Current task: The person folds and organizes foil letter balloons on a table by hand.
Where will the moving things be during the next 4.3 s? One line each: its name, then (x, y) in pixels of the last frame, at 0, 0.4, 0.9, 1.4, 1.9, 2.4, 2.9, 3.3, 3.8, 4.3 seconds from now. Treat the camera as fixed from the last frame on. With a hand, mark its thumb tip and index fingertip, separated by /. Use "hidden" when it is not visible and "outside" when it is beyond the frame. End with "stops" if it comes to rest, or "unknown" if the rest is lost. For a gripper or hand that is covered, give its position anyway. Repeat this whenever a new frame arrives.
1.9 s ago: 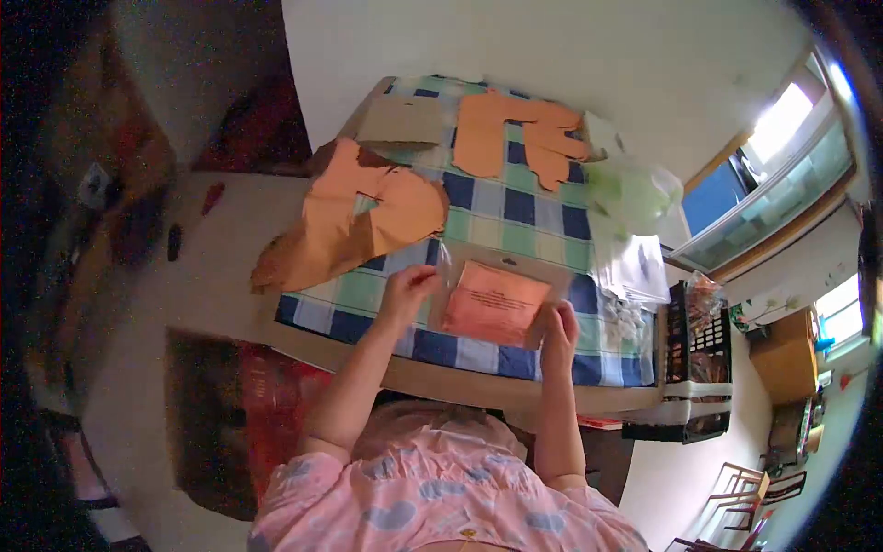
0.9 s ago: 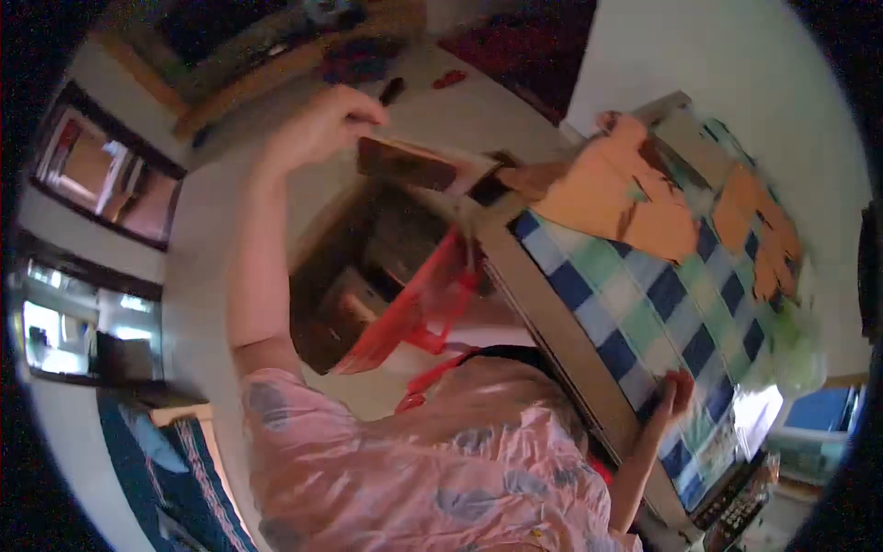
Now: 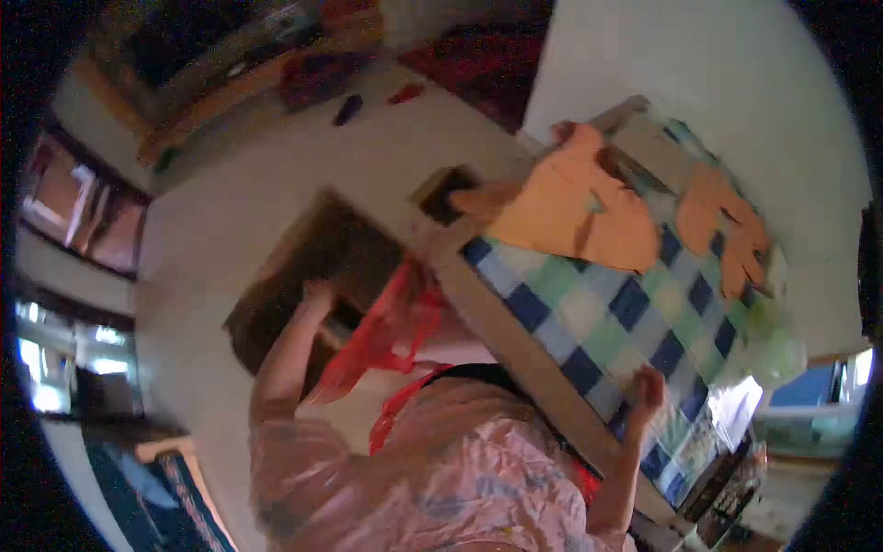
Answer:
copper foil letter A balloon: (575, 214) (575, 214) (575, 214) (575, 214) (575, 214) (575, 214) (570, 212) (572, 210) (557, 174) (473, 100)
left hand: (335, 295)/(337, 290) (596, 284)/(598, 283) (483, 167)/(482, 165) (472, 150)/(467, 152) (459, 152)/(455, 147) (589, 205)/(590, 201) (622, 260)/(617, 258) (628, 246)/(627, 238) (551, 123)/(544, 125) (434, 31)/(430, 31)
right hand: (641, 378)/(644, 370) (647, 302)/(649, 290) (646, 293)/(649, 274) (649, 295)/(650, 277) (650, 297)/(651, 279) (649, 295)/(652, 276) (649, 280)/(660, 259) (650, 281)/(654, 258) (640, 279)/(644, 264) (642, 279)/(644, 263)

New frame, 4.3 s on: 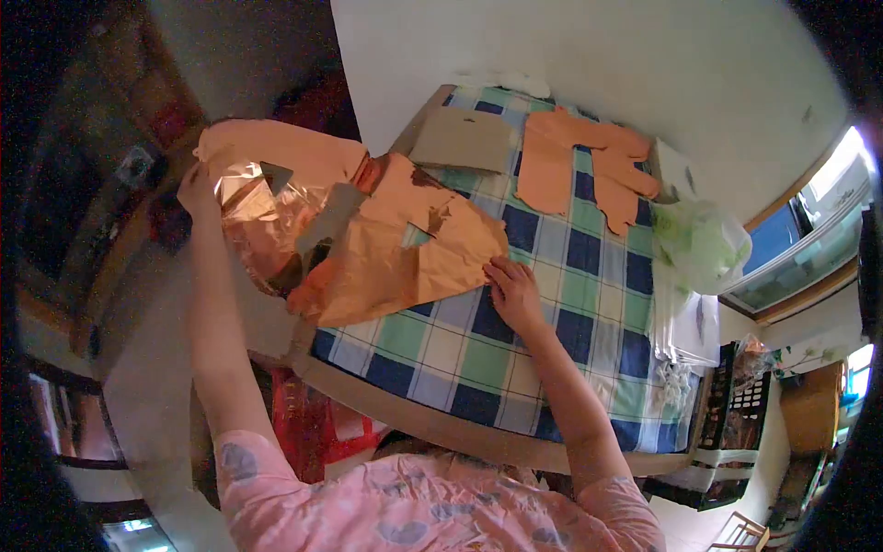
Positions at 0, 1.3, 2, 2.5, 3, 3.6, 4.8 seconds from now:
copper foil letter A balloon: (276, 193) (464, 256) (569, 298) (546, 334) (544, 338) (561, 343) (561, 343)
left hand: (203, 161)/(202, 161) (444, 85)/(443, 82) (524, 383)/(534, 380) (505, 396)/(511, 391) (512, 366)/(520, 351) (609, 249)/(616, 227) (612, 246)/(614, 228)
right hand: (496, 283)/(489, 267) (482, 369)/(463, 331) (663, 298)/(661, 282) (627, 327)/(620, 316) (613, 235)/(612, 225) (627, 219)/(628, 221) (677, 160)/(678, 157)

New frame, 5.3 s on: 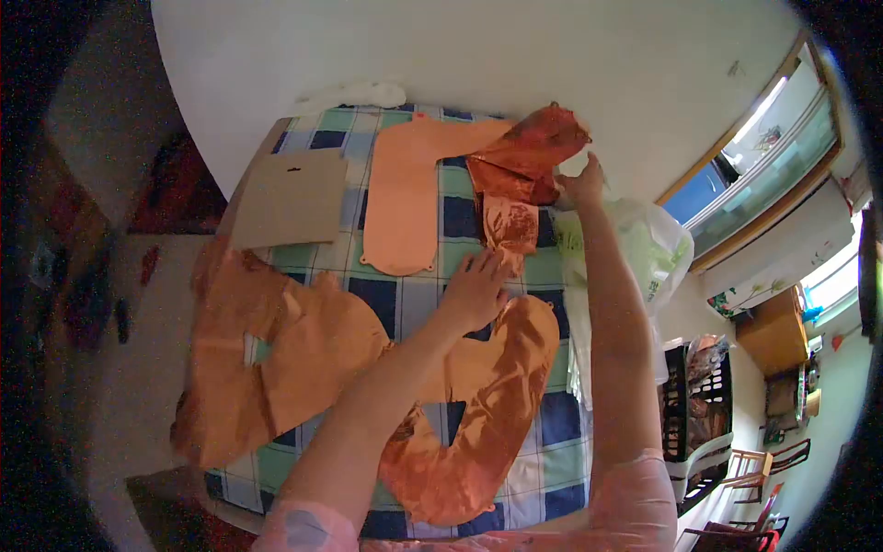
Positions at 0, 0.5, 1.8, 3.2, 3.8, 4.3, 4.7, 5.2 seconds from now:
copper foil balloon with protruding valve tab: (524, 166) (529, 109) (466, 391) (457, 382) (454, 392) stops
left hand: (504, 291)/(505, 262) (503, 290)/(508, 260) (398, 468)/(405, 445) (445, 533)/(455, 495) (385, 294)/(390, 277) (391, 276)/(390, 267) (395, 240)/(391, 235) (391, 266)/(390, 260)
right hand: (556, 171)/(583, 148) (574, 86)/(576, 88) (486, 502)/(472, 475) (477, 447)/(477, 418) (426, 301)/(410, 269) (411, 277)/(399, 263) (411, 245)/(412, 242) (426, 221)/(432, 223)

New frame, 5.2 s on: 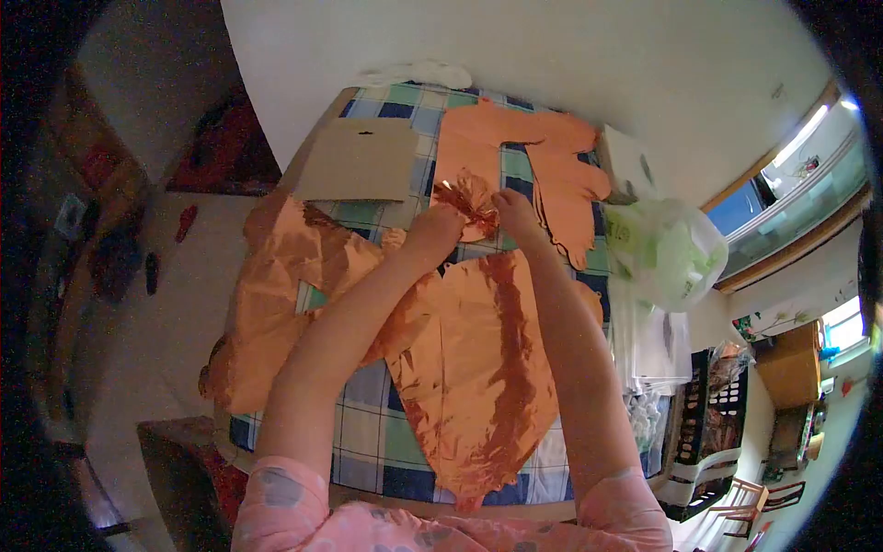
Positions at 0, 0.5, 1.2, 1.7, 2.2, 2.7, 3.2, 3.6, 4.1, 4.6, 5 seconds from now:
rose-gold foil letter balloon: (469, 159) (469, 157) (469, 157) (469, 154) (570, 78) (584, 88) (602, 77) (727, 143) (678, 177) (737, 186) (675, 243)
rose-gold foil letter balloon: hidden hidden hidden hidden (482, 157) (491, 154) (490, 145) (492, 169) (484, 161) (489, 131) (488, 152)
left hand: (454, 233)/(453, 228) (459, 224)/(461, 219) (466, 216)/(461, 214) (470, 220)/(472, 205) (464, 225)/(469, 202) (508, 190)/(513, 162) (472, 109)/(460, 97) (488, 129)/(485, 111) (477, 212)/(487, 206) (492, 95)/(484, 70) (780, 382)/(804, 197)
right hand: (490, 196)/(494, 199) (487, 195)/(493, 200) (485, 198)/(489, 199) (488, 196)/(490, 193) (643, 34)/(647, 29) outside (730, 33)/(732, 27) (796, 96)/(806, 84) (813, 180)/(822, 166) (834, 205)/(838, 189) unknown

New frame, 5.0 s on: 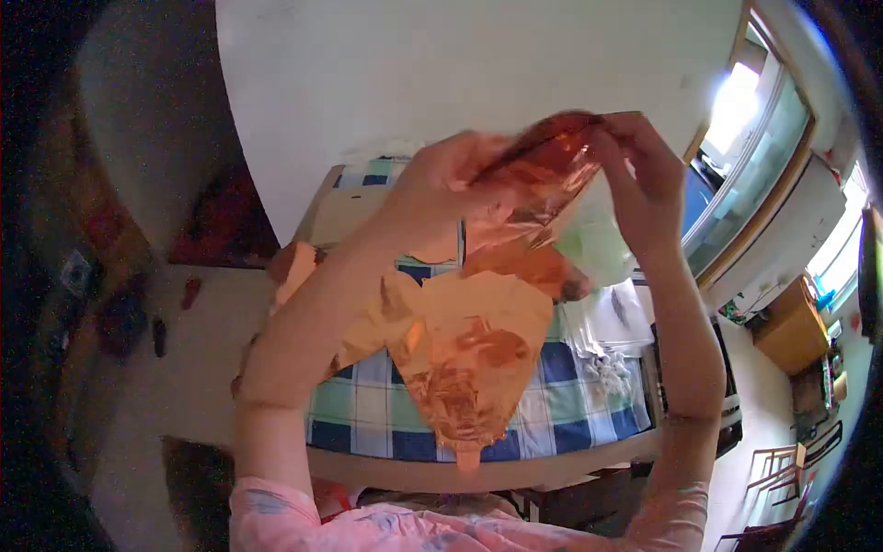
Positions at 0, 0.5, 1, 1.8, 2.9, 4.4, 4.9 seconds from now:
rose-gold foil letter balloon: (527, 200) (493, 287) (468, 367) (485, 266) (476, 330) stops
left hand: (520, 195)/(520, 140) (488, 285)/(478, 266) (492, 311)/(482, 280) (480, 268)/(475, 247) (452, 405)/(457, 396) (480, 410)/(485, 384) (482, 415)/(485, 386)
right hand: (596, 137)/(589, 128) (576, 194)/(583, 184) (591, 235)/(586, 217) (503, 361)/(492, 345) (508, 330)/(512, 305) (515, 347)/(521, 330) (518, 346)/(522, 333)

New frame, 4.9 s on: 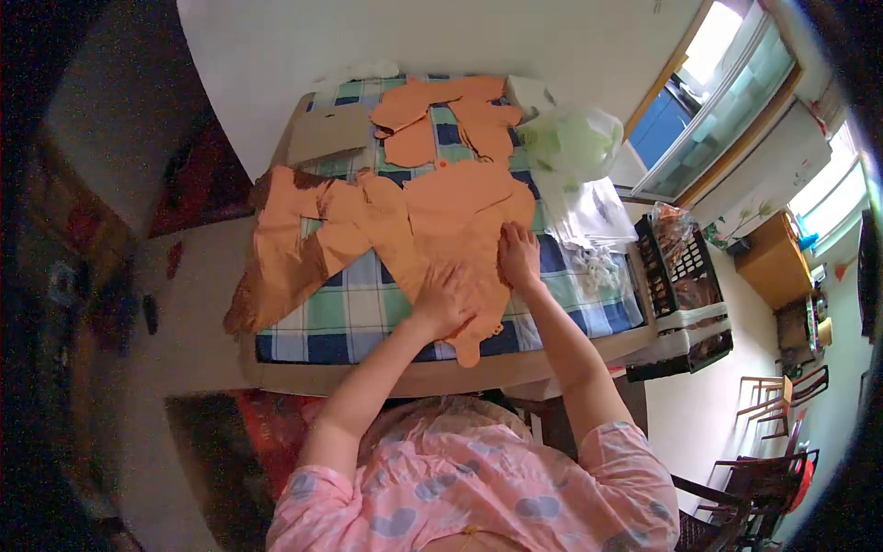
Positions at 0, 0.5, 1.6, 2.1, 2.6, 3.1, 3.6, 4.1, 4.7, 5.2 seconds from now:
rose-gold foil letter balloon: (464, 228) (466, 226) (466, 220) (468, 216) (466, 214) (464, 212) (462, 206) (460, 206) stops
left hand: (475, 308)/(475, 277) (476, 312)/(477, 281) (469, 295)/(469, 274) (470, 250)/(473, 230) (469, 260)/(470, 237) stops
right hand: (504, 238)/(506, 225) (502, 230)/(511, 215) (486, 269)/(479, 246) (485, 268)/(480, 246) (504, 299)/(491, 286) (507, 179)/(517, 183) (493, 202)/(492, 196) (465, 214)/(476, 188) (474, 215)/(479, 197) (462, 215)/(462, 198)

